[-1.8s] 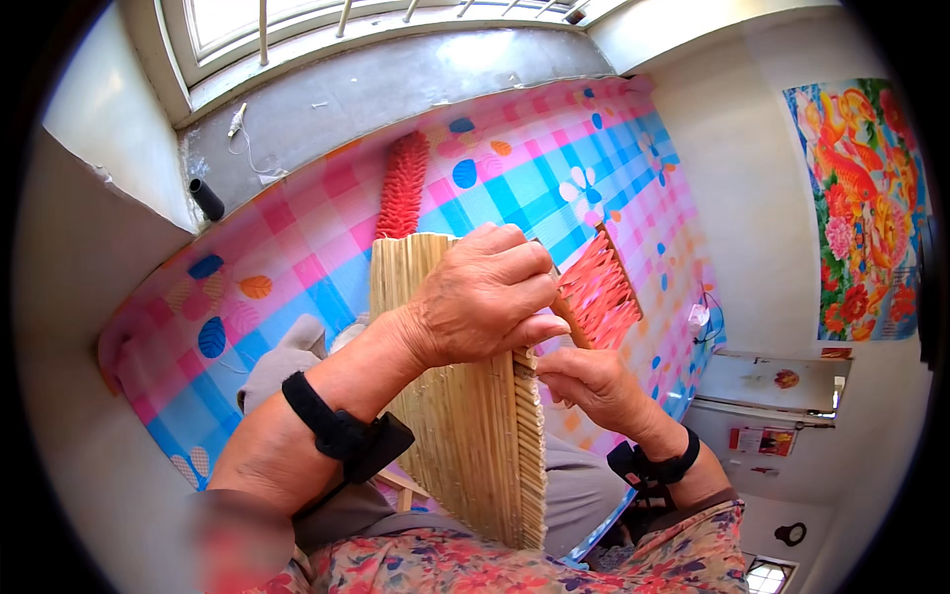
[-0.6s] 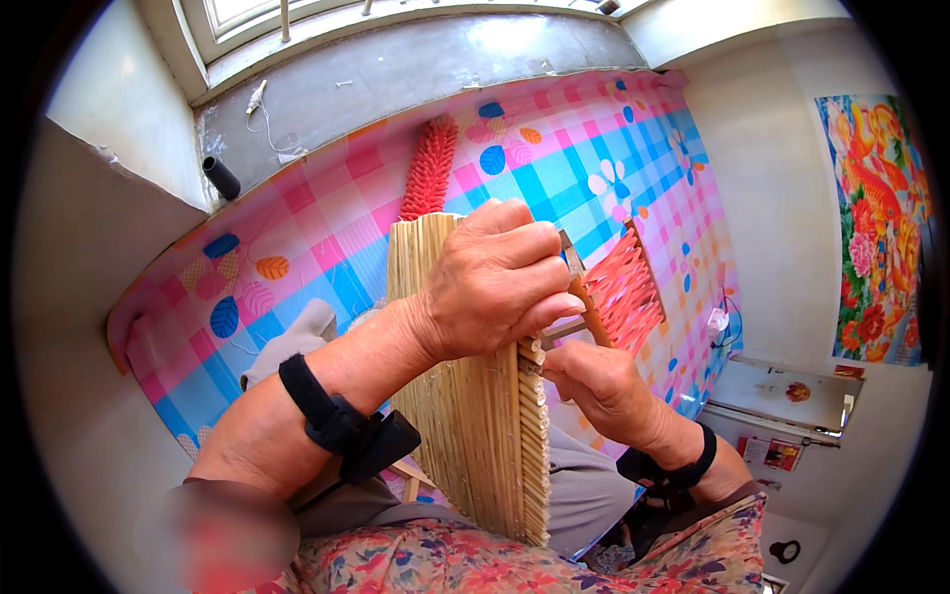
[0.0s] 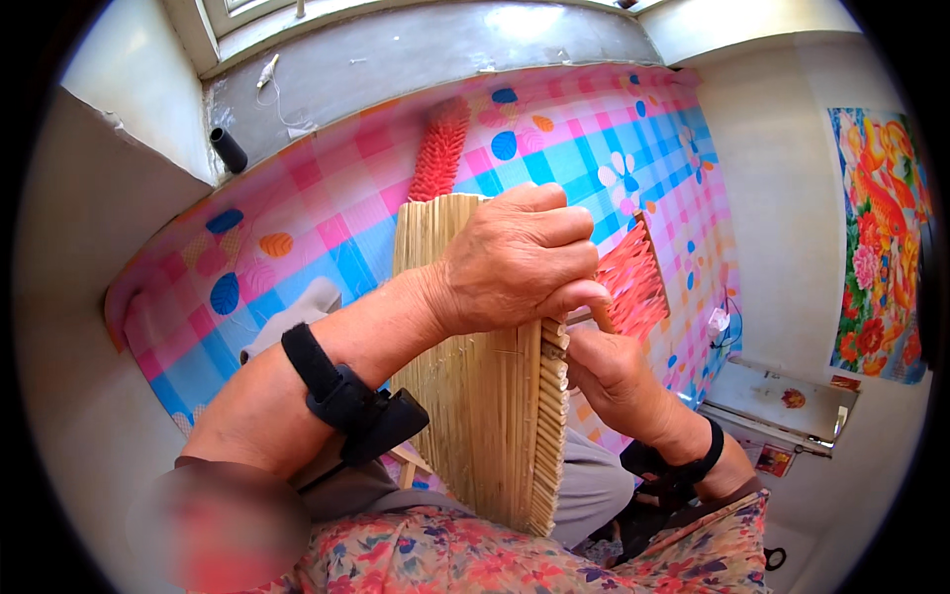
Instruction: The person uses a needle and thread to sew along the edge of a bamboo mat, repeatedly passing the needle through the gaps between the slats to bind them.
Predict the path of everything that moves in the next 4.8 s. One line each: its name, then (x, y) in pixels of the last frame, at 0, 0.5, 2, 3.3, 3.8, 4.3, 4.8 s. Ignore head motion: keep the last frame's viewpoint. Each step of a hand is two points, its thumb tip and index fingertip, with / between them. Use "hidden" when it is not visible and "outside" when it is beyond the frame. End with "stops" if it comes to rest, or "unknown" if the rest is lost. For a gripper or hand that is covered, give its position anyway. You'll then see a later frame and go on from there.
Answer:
bamboo slat mat: (478, 364) (480, 372) (619, 481) (624, 442) (576, 399) (565, 402) (590, 429)
needle with white thread: hidden hidden hidden (524, 533) (585, 546) (631, 552) (565, 507)
left hand: (599, 309)/(566, 274) (601, 314)/(572, 283) (560, 471)/(600, 462) (498, 509)/(474, 478) (443, 474)/(409, 449) (469, 462)/(447, 420) (520, 482)/(528, 438)
right hand: (554, 367)/(555, 369) (560, 365)/(548, 311) (627, 464)/(647, 447) (529, 524)/(546, 527) (474, 510)/(487, 510) (678, 525)/(651, 533) (579, 499)/(574, 496)

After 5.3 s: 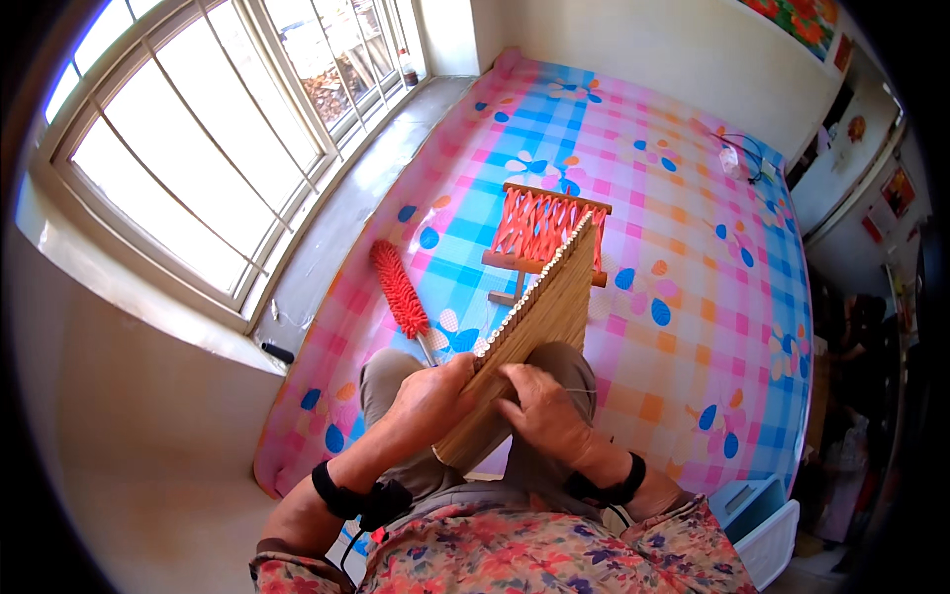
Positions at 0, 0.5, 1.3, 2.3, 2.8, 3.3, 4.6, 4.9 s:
bamboo slat mat: (531, 334) (522, 325) (526, 333) (519, 333) (506, 330) (499, 331) (501, 335) (520, 385)
needle with white thread: hidden hidden (493, 385) (679, 384) (480, 367) (431, 373) (445, 381) hidden
left hand: (474, 398)/(470, 363) (451, 381)/(444, 347) (466, 384)/(449, 360) (433, 397)/(432, 372) (416, 402)/(418, 379) (398, 403)/(400, 379) (419, 412)/(421, 384) (475, 472)/(477, 430)
right hand: (500, 396)/(503, 366) (471, 385)/(470, 403) (511, 403)/(504, 414) (692, 382)/(693, 382) (489, 371)/(483, 364) (444, 379)/(436, 371) (461, 392)/(450, 379) (521, 444)/(507, 434)

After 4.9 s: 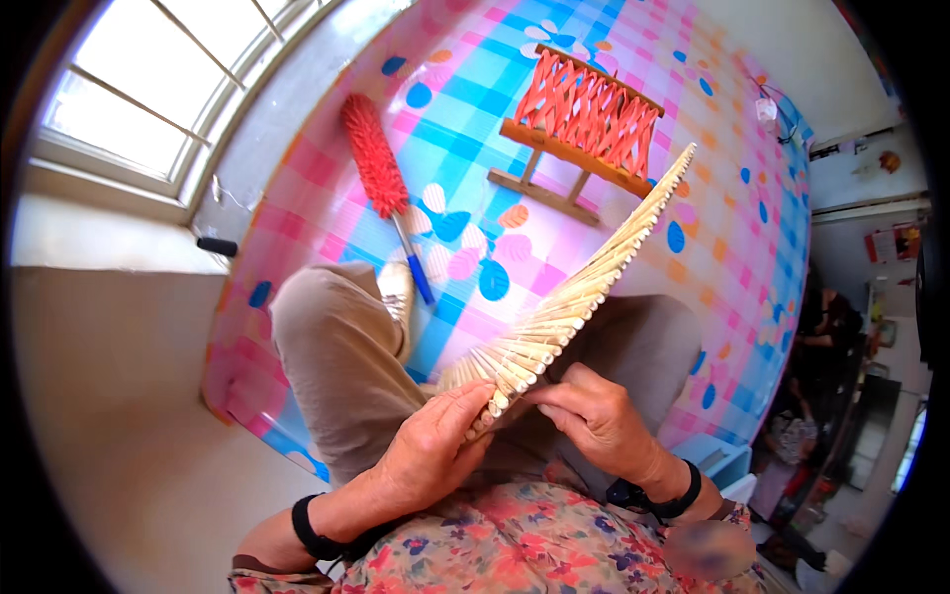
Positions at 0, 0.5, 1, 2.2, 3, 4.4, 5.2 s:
bamboo slat mat: (552, 324) (546, 347) (547, 346) (549, 348) (545, 356) (563, 341) (593, 304)
left hand: (481, 436)/(491, 385) (512, 498)/(520, 410) (502, 499)/(523, 410) (500, 498)/(525, 408) (511, 501)/(531, 409) (513, 456)/(540, 397) (499, 405)/(515, 371)
right hand: (547, 408)/(532, 394) (587, 452)/(574, 435) (596, 461)/(581, 445) (584, 457)/(573, 443) (583, 456)/(575, 446) (569, 416)/(556, 411) (619, 353)/(622, 309)

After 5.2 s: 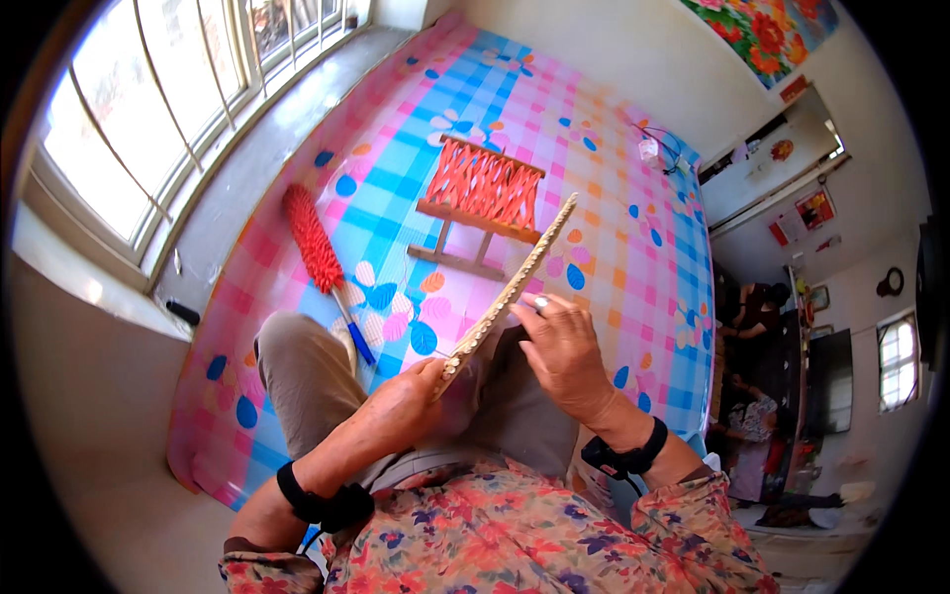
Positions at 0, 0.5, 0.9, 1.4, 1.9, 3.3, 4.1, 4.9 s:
bamboo slat mat: (497, 312) (555, 320) (532, 333) (417, 347) (351, 362) (345, 361) (330, 348) (329, 344)
needle with white thread: (442, 355) hidden hidden hidden (364, 364) (365, 299) (350, 329) (343, 299)
left hand: (443, 401)/(450, 374) (411, 371)/(431, 354) (368, 321)/(378, 309) (341, 345)/(343, 334) (340, 413)/(348, 395) (321, 405)/(341, 384) (324, 416)/(336, 405) (301, 401)/(318, 388)
right hand: (525, 343)/(517, 308) (503, 325)/(502, 321) (465, 327)/(469, 319) (416, 374)/(420, 352) (374, 382)/(374, 381) (377, 288)/(368, 285) (351, 312)/(335, 322) (353, 297)/(350, 298)

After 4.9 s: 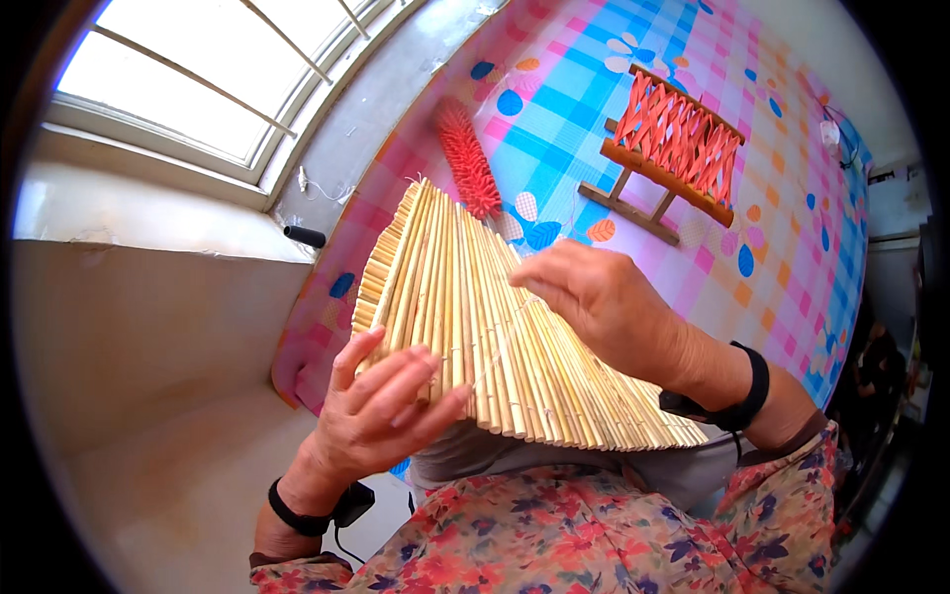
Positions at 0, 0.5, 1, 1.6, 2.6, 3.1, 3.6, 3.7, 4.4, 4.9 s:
bamboo slat mat: (482, 334) (471, 316) (461, 310) (463, 313) (472, 313) (470, 311) (458, 312) (451, 310) (510, 288) (515, 254)
needle with white thread: (512, 285) (484, 384) (472, 392) (478, 389) (469, 393) (467, 391) (470, 389) (480, 382) hidden hidden
left hand: (434, 397)/(460, 394) (417, 385)/(430, 372) (409, 387)/(400, 367) (410, 384)/(384, 358) (414, 382)/(373, 360) (416, 381)/(375, 360) (423, 375)/(398, 351) (428, 370)/(406, 338) (529, 230)/(536, 170) (547, 197)/(564, 121)
right hand: (527, 287)/(521, 283) (509, 398)/(500, 387) (507, 404)/(495, 391) (511, 391)/(503, 380) (519, 399)/(489, 389) (523, 393)/(510, 388) (516, 393)/(518, 385) (526, 382)/(526, 377) (614, 240)/(597, 235) (641, 216)/(623, 212)

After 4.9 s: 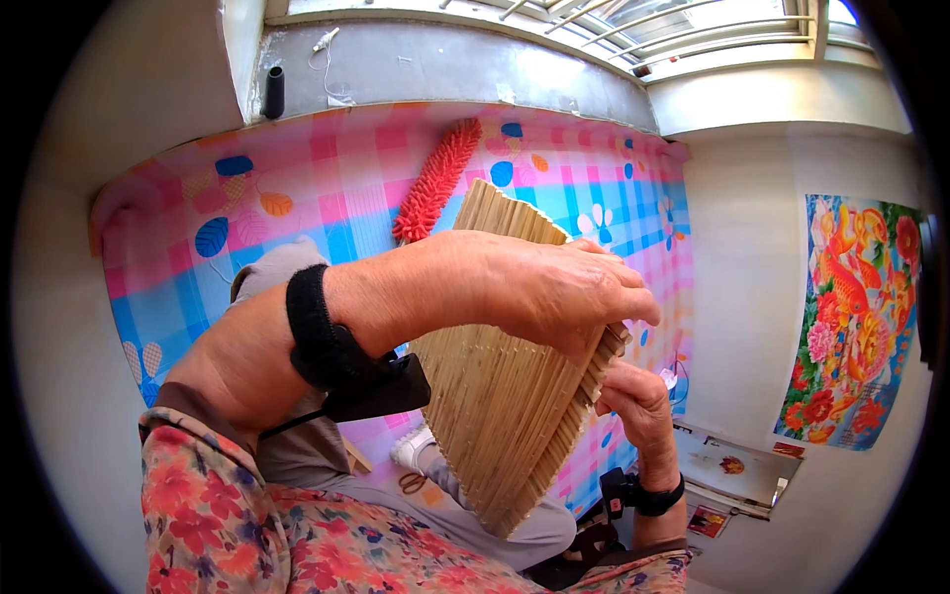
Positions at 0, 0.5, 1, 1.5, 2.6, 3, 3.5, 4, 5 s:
bamboo slat mat: (512, 356) (513, 354) (517, 351) (508, 347) (502, 327) (505, 318) (514, 316) (534, 309) (532, 345)
left hand: (581, 348)/(645, 326) (585, 359)/(643, 337) (589, 360)/(643, 338) (577, 354)/(640, 330) (437, 336)/(470, 287) (470, 303)/(467, 264) (494, 268)/(480, 266) (489, 336)/(523, 291) (608, 310)/(662, 274)
right hand: (597, 392)/(591, 382) (605, 397)/(601, 396) (596, 396)/(602, 384) (591, 394)/(592, 385) (503, 389)/(498, 373) (490, 390)/(484, 366) (513, 393)/(514, 383) (533, 399)/(538, 389) (623, 353)/(620, 340)

